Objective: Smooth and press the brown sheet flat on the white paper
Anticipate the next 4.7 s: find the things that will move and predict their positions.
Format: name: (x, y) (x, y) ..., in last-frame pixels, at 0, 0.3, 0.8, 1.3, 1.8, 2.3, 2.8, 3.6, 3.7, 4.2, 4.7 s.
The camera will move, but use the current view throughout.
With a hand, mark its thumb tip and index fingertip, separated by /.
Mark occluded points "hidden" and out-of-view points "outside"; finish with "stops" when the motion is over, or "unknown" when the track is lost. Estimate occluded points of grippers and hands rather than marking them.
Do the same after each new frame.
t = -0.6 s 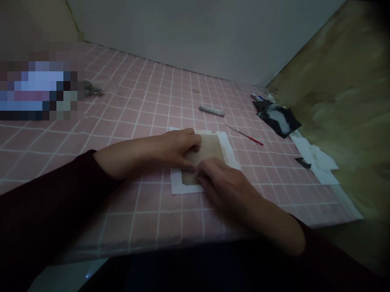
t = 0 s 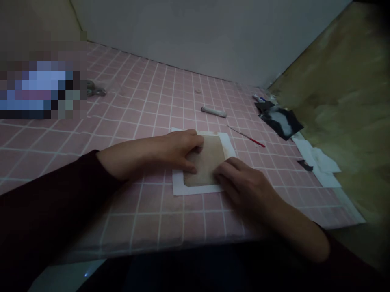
right hand: (218, 177)/(214, 180) (212, 176)/(208, 179) (221, 175)/(215, 180) (220, 177)/(213, 179) (212, 174)/(205, 177) (212, 181)/(206, 187) (224, 174)/(221, 179) (230, 178)/(226, 182) (228, 180)/(222, 184) (221, 180)/(216, 184) (228, 176)/(221, 178)

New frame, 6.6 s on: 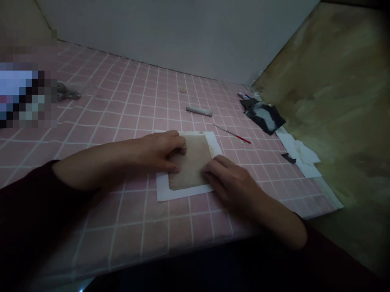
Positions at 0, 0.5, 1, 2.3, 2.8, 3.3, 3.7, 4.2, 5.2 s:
right hand: (210, 174)/(204, 178) (214, 172)/(209, 175) (208, 183)/(204, 188) (212, 180)/(210, 184) (214, 174)/(210, 178) (207, 174)/(206, 178) (208, 172)/(205, 177) (207, 173)/(205, 177) (210, 172)/(207, 176)

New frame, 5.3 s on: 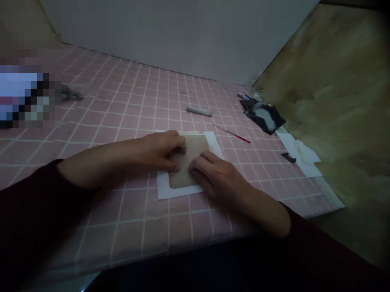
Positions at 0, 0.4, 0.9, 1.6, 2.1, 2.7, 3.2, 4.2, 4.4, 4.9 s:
small dark stone: hidden hidden hidden (210, 169) (211, 172) (215, 170) (215, 172) (233, 159) (234, 156) (234, 151)
right hand: (204, 173)/(200, 177) (203, 171)/(200, 174) (210, 169)/(208, 173) (213, 175)/(212, 168) (217, 177)/(212, 167) (215, 176)/(210, 167) (221, 174)/(214, 163) (234, 158)/(227, 157) (236, 154)/(229, 156) (238, 150)/(235, 152)

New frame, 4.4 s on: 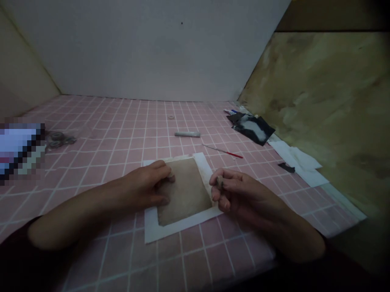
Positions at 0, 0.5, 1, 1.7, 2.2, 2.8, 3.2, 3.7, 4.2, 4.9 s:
small dark stone: (219, 182) (218, 176) (218, 178) (211, 186) (210, 186) (214, 181) (216, 178) (218, 174) hidden hidden
left hand: (166, 199)/(173, 185) (166, 198)/(172, 184) (167, 200)/(173, 185) (168, 199)/(172, 185) (167, 199)/(172, 185) (166, 199)/(173, 185) (165, 198)/(173, 185) (166, 197)/(173, 184) (165, 198)/(174, 184) (165, 195)/(164, 191)
right hand: (220, 181)/(214, 183) (222, 175)/(220, 177) (220, 184)/(219, 179) (215, 184)/(216, 189) (214, 185)/(215, 191) (216, 181)/(218, 187) (219, 177)/(219, 182) (220, 173)/(222, 178) (214, 165)/(218, 175) (169, 212)/(178, 218)

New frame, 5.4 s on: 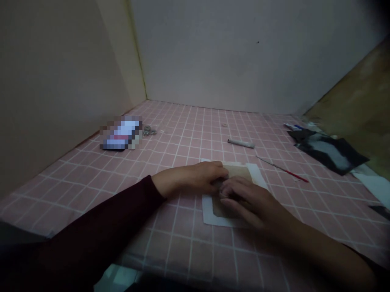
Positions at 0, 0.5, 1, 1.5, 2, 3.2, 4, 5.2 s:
left hand: (220, 189)/(219, 187) (218, 193)/(219, 188) (218, 194)/(223, 188) (216, 195)/(224, 188) (214, 196)/(226, 185) (214, 194)/(225, 187) (216, 195)/(223, 188) (216, 206)/(223, 190)
right hand: (227, 198)/(228, 205) (227, 206)/(226, 211) (221, 215)/(219, 222) (224, 218)/(220, 222) (228, 217)/(228, 223) (235, 215)/(222, 220) (228, 214)/(221, 218) (227, 218)/(227, 215)

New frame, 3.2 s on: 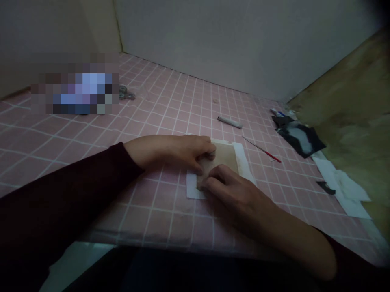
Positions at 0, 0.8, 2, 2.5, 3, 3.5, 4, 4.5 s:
left hand: (199, 170)/(211, 164) (202, 171)/(209, 165) (201, 181)/(209, 166) (197, 176)/(208, 166) (200, 167)/(208, 166) stops
right hand: (219, 190)/(206, 195) (213, 189)/(204, 192) (211, 192)/(211, 190) (211, 189)/(207, 190) (214, 189)/(209, 188) (213, 188)/(208, 194) (212, 190)/(206, 197) (215, 192)/(207, 196)

